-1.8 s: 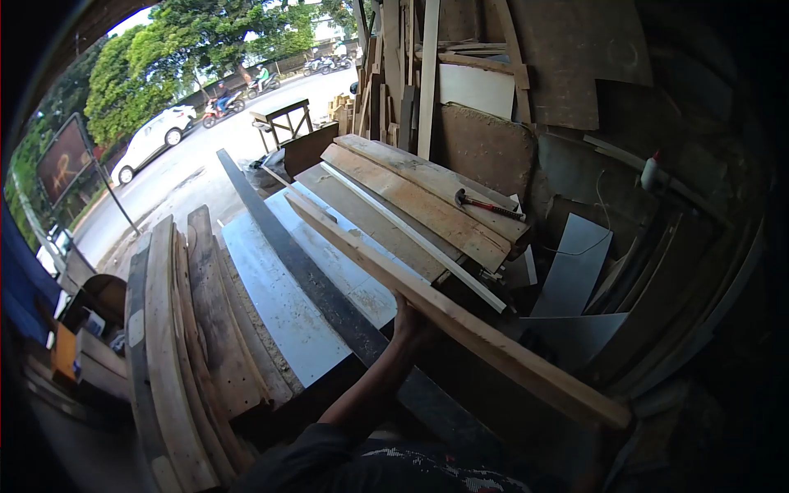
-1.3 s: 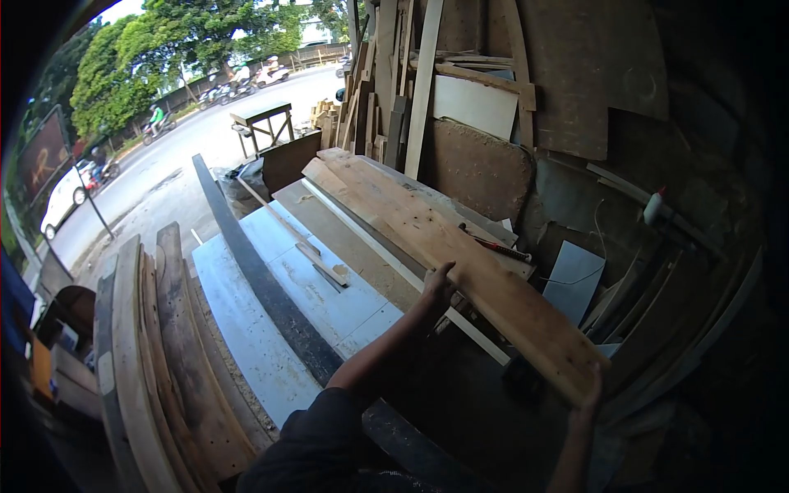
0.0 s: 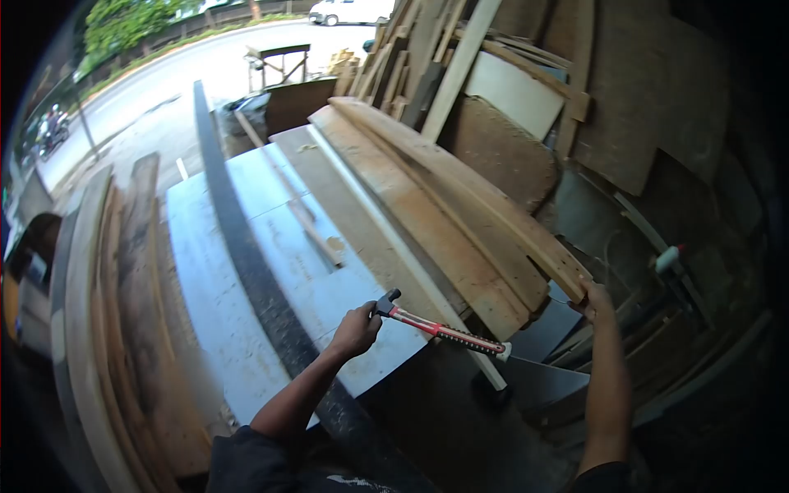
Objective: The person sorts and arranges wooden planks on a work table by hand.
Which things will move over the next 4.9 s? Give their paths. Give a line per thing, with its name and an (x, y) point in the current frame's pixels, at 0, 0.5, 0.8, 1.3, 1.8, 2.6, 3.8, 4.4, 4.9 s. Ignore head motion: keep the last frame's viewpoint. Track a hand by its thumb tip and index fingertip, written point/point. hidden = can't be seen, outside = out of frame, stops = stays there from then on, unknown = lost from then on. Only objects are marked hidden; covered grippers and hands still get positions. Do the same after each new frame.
light brown wooden plank: (469, 185) (437, 174) stops
red-handled hammer: (438, 329) (291, 475) (294, 487) hidden hidden hidden hidden hidden hidden
wide wooden plank with nail holes: (145, 314) (145, 314) (145, 314) (145, 314) (145, 314) (145, 314) (144, 321) (147, 320) (161, 307)
left hand: (379, 315)/(378, 311) (242, 485)/(246, 476) outside (226, 480)/(216, 481) (219, 469)/(218, 467) (254, 435)/(259, 433) (194, 469)/(194, 463) (211, 451)/(215, 450) (213, 437)/(221, 435)
right hand: (583, 276)/(579, 281) (424, 445)/(411, 436) (388, 489)/(380, 481) (411, 486)/(407, 478) (417, 484)/(412, 477) (417, 488)/(415, 482) outside stops

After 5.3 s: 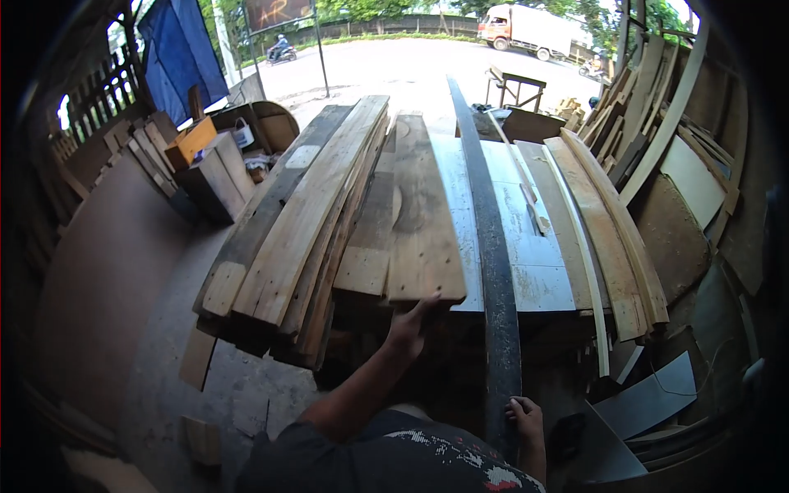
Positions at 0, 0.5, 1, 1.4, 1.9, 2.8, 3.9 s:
wide wooden plank with nail holes: (419, 201) (433, 158) (415, 162) (413, 158) (418, 160) (430, 157) (454, 227)
left hand: (436, 295)/(433, 286) (456, 224)/(455, 203) (440, 233)/(445, 201) (432, 227)/(438, 198) (438, 231)/(441, 201) (442, 221)/(445, 199) (477, 362)/(491, 368)
right hand: (513, 402)/(510, 400) (513, 402)/(510, 400) (514, 402)/(512, 401) (515, 403)/(512, 401) (515, 404)/(513, 402) (514, 402)/(511, 400) (518, 354)/(503, 350)

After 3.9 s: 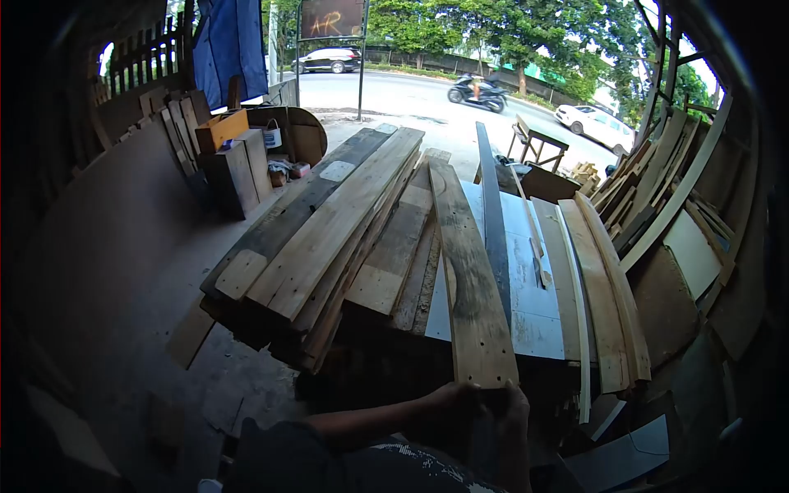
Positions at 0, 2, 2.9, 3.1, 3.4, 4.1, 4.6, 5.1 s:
wide wooden plank with nail holes: (469, 265) (560, 274) (532, 436) (531, 434) (530, 424) (526, 438) (527, 453) (527, 459)
left hand: (477, 384)/(488, 393) (490, 174)/(495, 175) (546, 417)/(542, 409) (547, 417)/(557, 403) (545, 412)/(554, 397) (543, 403)/(553, 390) stops
right hand: (515, 382)/(500, 378) (587, 484)/(596, 480) outside outside outside outside stops

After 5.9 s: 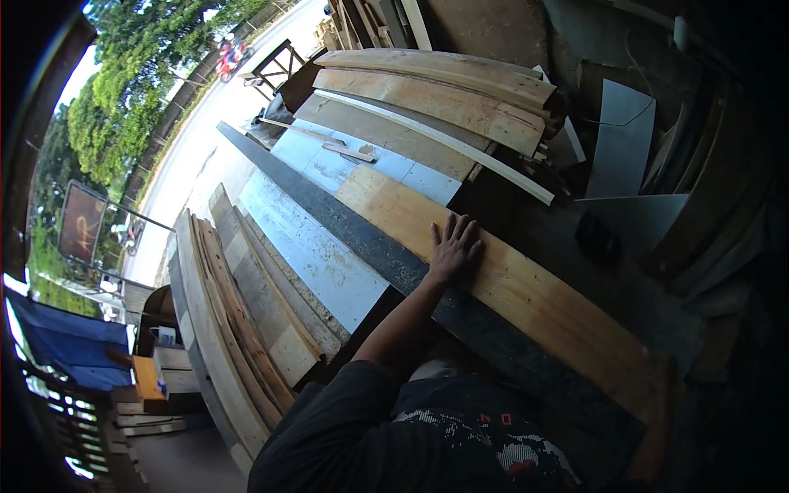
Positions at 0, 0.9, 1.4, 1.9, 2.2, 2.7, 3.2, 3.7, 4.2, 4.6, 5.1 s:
wide wooden plank with nail holes: (493, 274) (456, 246) (436, 235) (416, 222) (402, 213) (385, 206) (372, 197) (365, 189) (351, 188) (344, 186) (334, 180)
left hand: (480, 243)/(472, 220) (427, 241)/(420, 219) (394, 233)/(382, 216) stops
right hand: (649, 354)/(656, 365) (618, 328)/(626, 337) (598, 314)/(605, 308) (573, 290)/(583, 297) (555, 279)/(567, 283) (526, 261)/(550, 277) (500, 243)/(526, 262) (474, 227)/(501, 246) (449, 213)/(477, 229) (434, 205)/(461, 220) (495, 244)/(504, 243)

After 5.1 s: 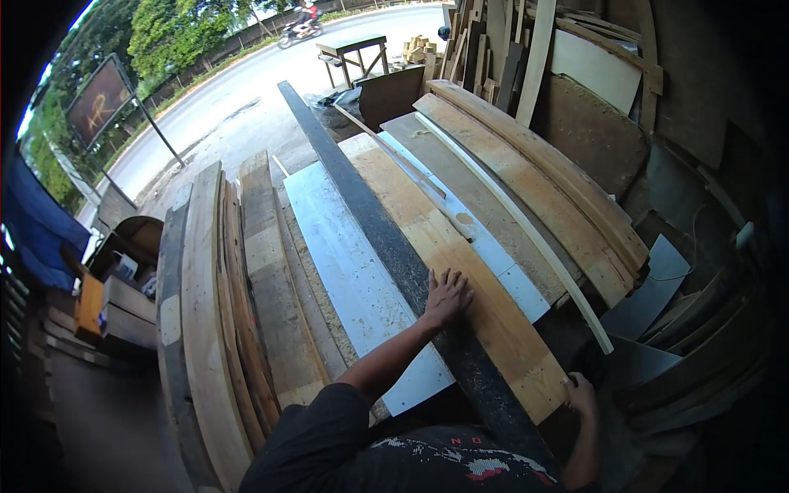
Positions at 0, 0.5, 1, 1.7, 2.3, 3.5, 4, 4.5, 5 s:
wide wooden plank with nail holes: (438, 246) (435, 238) (429, 228) (419, 215) (411, 210) (398, 187) (405, 191) (404, 191) (396, 185)
left hand: (471, 296)/(463, 277) (454, 269)/(447, 249) (440, 252)/(435, 236) (425, 231)/(421, 218) unknown
right hand: (567, 381)/(569, 380) (566, 381)/(565, 377) (556, 366)/(555, 361) (540, 343)/(540, 339) (525, 321)/(526, 320) (500, 285)/(501, 285) (482, 318)/(489, 313) (468, 314)/(481, 302) (454, 295)/(468, 285)

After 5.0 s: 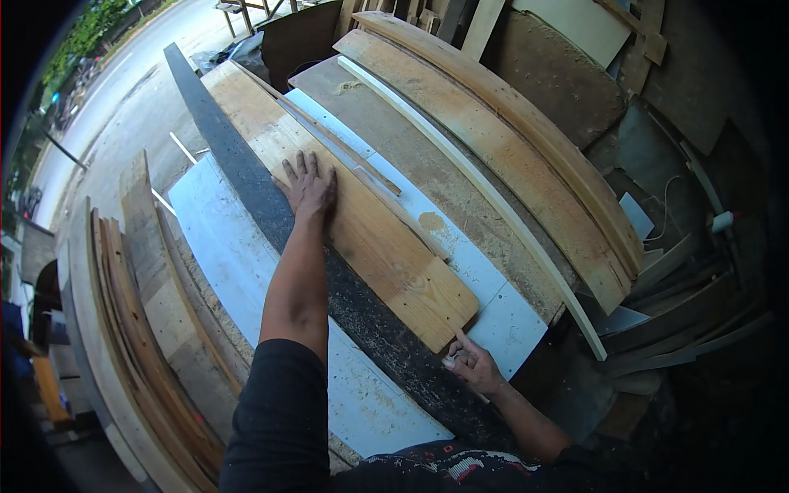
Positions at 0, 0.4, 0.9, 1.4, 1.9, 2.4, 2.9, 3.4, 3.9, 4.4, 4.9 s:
wide wooden plank with nail holes: (327, 191) (323, 185) (315, 179) (306, 171) (299, 160) (270, 147) (344, 210) (586, 328) (625, 287) (608, 262) (581, 212)
right hand: (449, 364)/(457, 332) (435, 348)/(444, 317) (415, 329)/(425, 297) (400, 315)/(411, 283) (387, 292)/(396, 275) (377, 243)/(379, 247) (557, 346)/(551, 305) (713, 433)/(716, 408) (686, 435)/(688, 420) (677, 412)/(679, 399) (674, 376)/(677, 363)

